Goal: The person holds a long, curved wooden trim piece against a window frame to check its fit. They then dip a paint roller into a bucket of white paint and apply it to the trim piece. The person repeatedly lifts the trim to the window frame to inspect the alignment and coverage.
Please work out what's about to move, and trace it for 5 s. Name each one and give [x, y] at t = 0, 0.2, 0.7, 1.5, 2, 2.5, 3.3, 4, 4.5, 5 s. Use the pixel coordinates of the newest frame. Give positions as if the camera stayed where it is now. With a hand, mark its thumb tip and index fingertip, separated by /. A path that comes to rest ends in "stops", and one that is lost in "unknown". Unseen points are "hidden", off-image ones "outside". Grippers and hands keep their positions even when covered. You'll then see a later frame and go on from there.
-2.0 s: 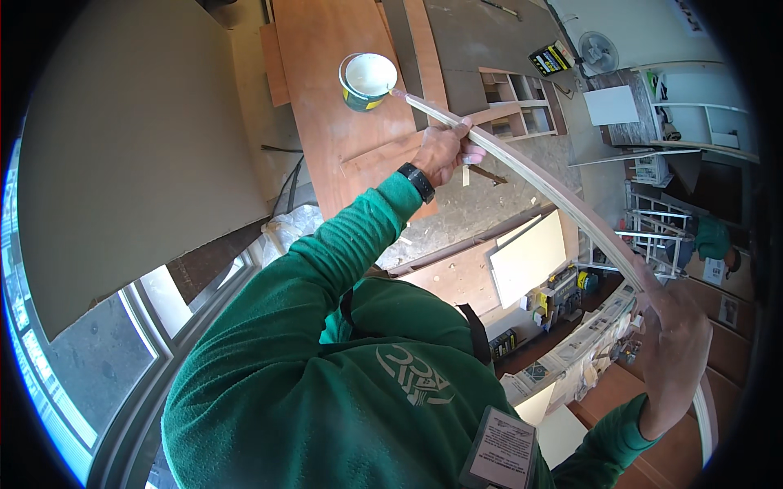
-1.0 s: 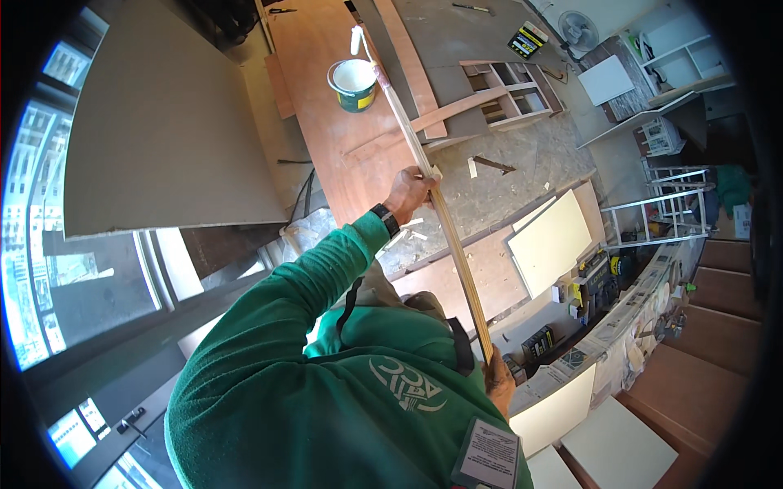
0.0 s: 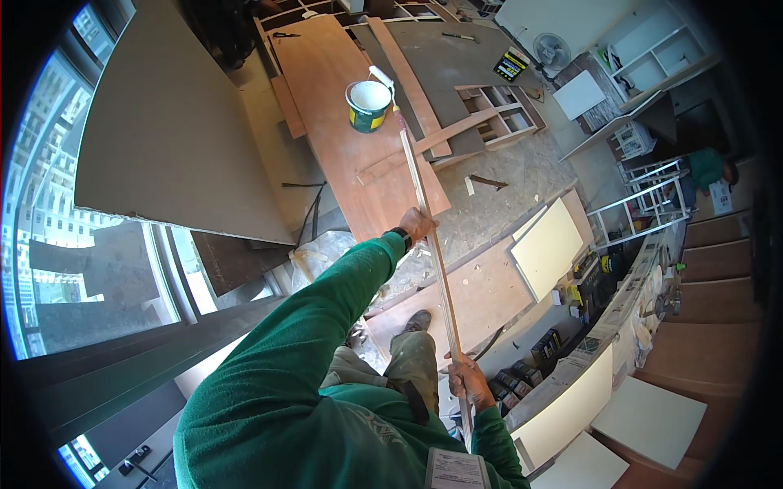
paint roller on long wooden pole: [423, 205] [416, 211] [410, 201] [532, 66] hidden hidden hidden hidden hidden hidden
left hand: [439, 221]/[428, 223] [433, 232]/[421, 235] [427, 236]/[412, 225] [580, 273]/[585, 204] unknown
right hand: [451, 367]/[445, 361] [446, 370]/[433, 366] [415, 373]/[411, 374] [427, 345]/[427, 341] [444, 353]/[444, 344] [489, 389]/[492, 379] [564, 438]/[563, 430] [645, 377]/[634, 355] [649, 362]/[634, 351] [585, 421]/[580, 414]

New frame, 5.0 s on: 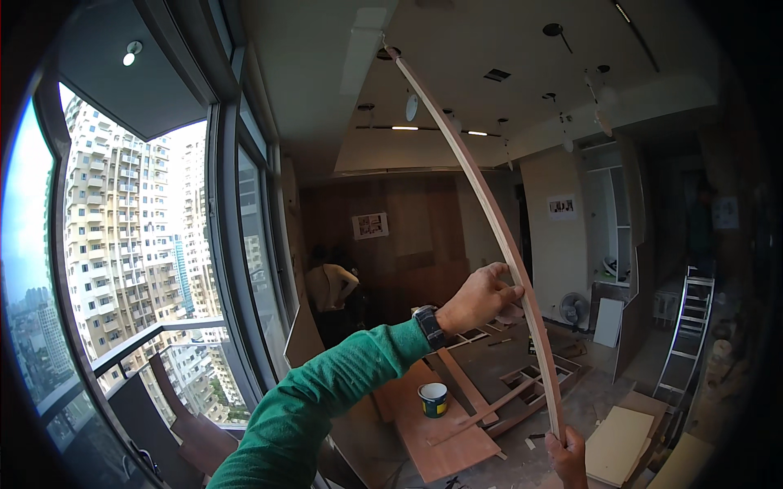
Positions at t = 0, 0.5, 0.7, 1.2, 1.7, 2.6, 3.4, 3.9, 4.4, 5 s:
paint roller on long wooden pole: [504, 238] [576, 228] [599, 218] [560, 224] [486, 244] [527, 222] [618, 222] [537, 229] [462, 257] [391, 242]
left hand: [520, 288]/[517, 278] [602, 341]/[593, 324] [623, 343]/[617, 323] [590, 310]/[584, 283] [508, 272]/[505, 268] [538, 243]/[535, 244] [645, 288]/[636, 285] [565, 275]/[558, 271] [483, 293]/[485, 295] [404, 247]/[406, 253]
right hand: [549, 435]/[550, 440] [587, 472]/[585, 470] [606, 472]/[603, 468] [609, 434]/[608, 437] [532, 350]/[538, 360] [588, 393]/[588, 399] [620, 472]/[621, 465] outside/[565, 488] [506, 446]/[509, 440] [418, 355]/[428, 355]

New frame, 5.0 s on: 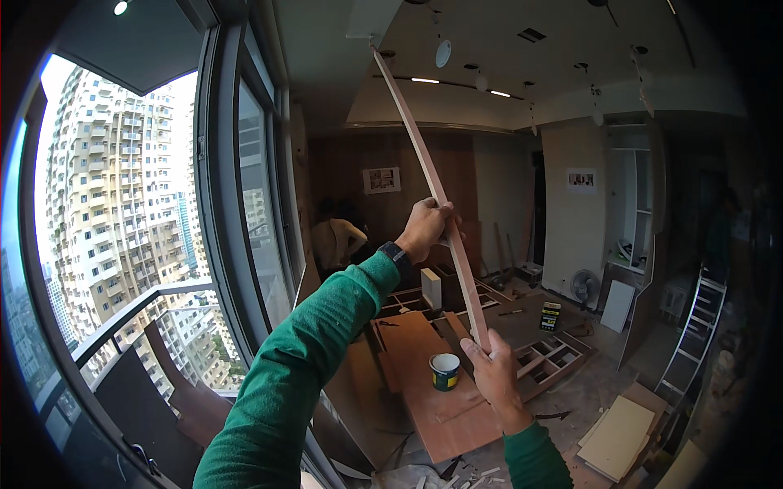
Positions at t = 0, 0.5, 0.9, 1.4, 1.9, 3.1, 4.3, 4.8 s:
paint roller on long wooden pole: [438, 196] [478, 231] [551, 252] [610, 264] [548, 266] [470, 224] [624, 264] [590, 259]
left hand: [452, 203]/[452, 210] [498, 272]/[493, 273] [583, 387]/[563, 371] [624, 453]/[609, 425] [577, 365]/[559, 336] [493, 263]/[476, 259] [647, 420]/[632, 386] [628, 358]/[607, 324]
right hand: [466, 341]/[474, 340] [492, 430]/[500, 418] outside outside outside [489, 429]/[498, 423] outside [565, 486]/[569, 485]

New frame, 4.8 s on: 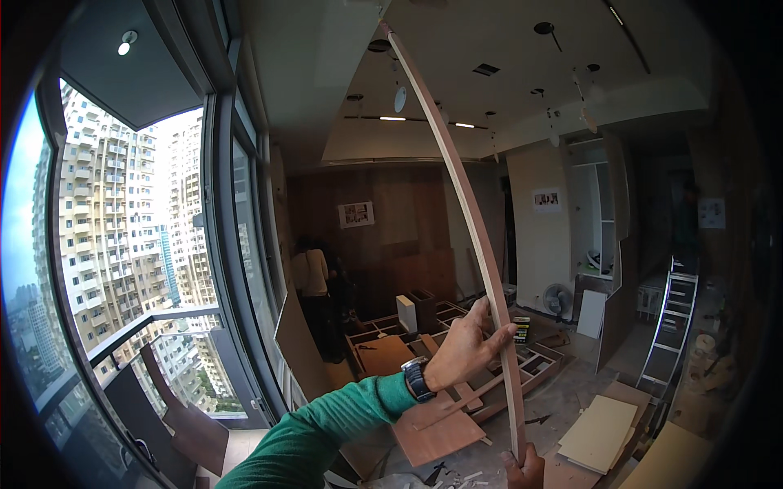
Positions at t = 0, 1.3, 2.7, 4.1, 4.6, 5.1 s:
paint roller on long wooden pole: [486, 263] [431, 246] [555, 237] [558, 227] [510, 218] [461, 245]
left hand: [515, 329]/[501, 308] [443, 265]/[440, 265] [571, 305]/[558, 311] [577, 281]/[566, 269] [527, 245]/[522, 249] [480, 278]/[477, 281]
right hand: [507, 454]/[515, 455] [451, 320]/[460, 323] [561, 449]/[559, 450] [543, 472]/[545, 475] [535, 448]/[539, 451] [494, 394]/[502, 399]

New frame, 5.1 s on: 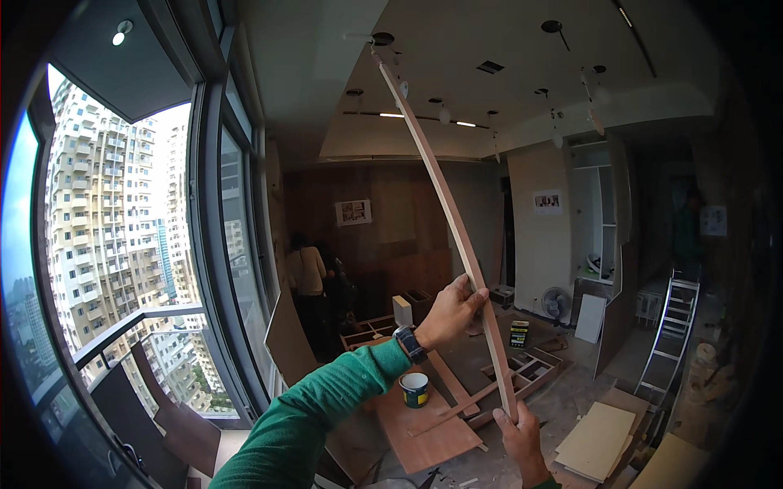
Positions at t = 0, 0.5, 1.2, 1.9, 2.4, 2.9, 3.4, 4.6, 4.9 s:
paint roller on long wooden pole: [465, 251] [423, 244] [421, 341] [454, 456] [457, 423] [435, 380] [430, 361] [427, 353] [429, 362]
left hand: [486, 288]/[482, 291] [437, 264]/[437, 265] [420, 339]/[420, 339] [464, 474]/[462, 473] [466, 428]/[469, 431] [449, 387]/[452, 392] [440, 369]/[443, 374] [438, 360]/[442, 367] [440, 369]/[444, 375]
right hand: [496, 412]/[505, 416] [447, 329]/[457, 335] outside outside outside [494, 405]/[483, 387] [464, 337]/[457, 332] [456, 317]/[450, 313] [465, 338]/[457, 331]

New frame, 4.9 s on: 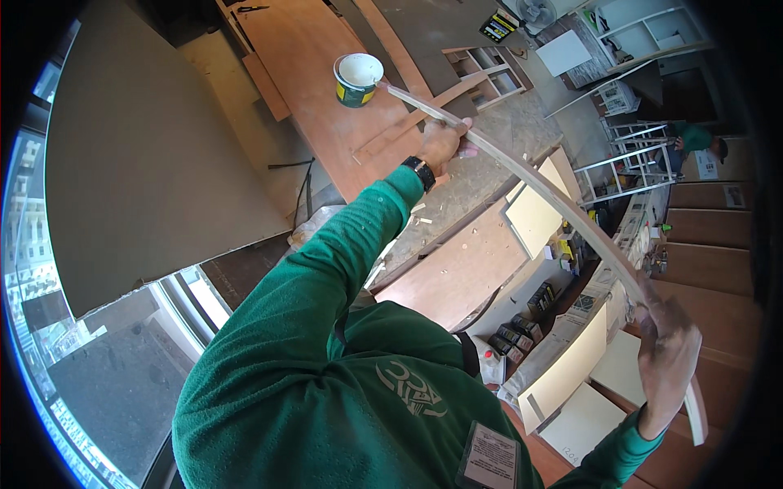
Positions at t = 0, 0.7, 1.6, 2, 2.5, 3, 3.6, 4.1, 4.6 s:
paint roller on long wooden pole: [489, 145] [446, 222] [428, 219] [417, 216] [463, 253] [704, 398] hidden hidden hidden
left hand: [469, 119]/[468, 128] [458, 231]/[447, 220] [436, 235]/[431, 235] [429, 235]/[419, 236] [470, 270]/[456, 260] [642, 458]/[680, 431] unknown
right hand: [650, 319]/[649, 275] [492, 403]/[505, 387] [494, 385]/[506, 375] [488, 376]/[499, 366] [462, 381]/[466, 368] [460, 386]/[460, 373] [488, 429]/[488, 416] [526, 456]/[532, 440] [534, 456]/[541, 436]

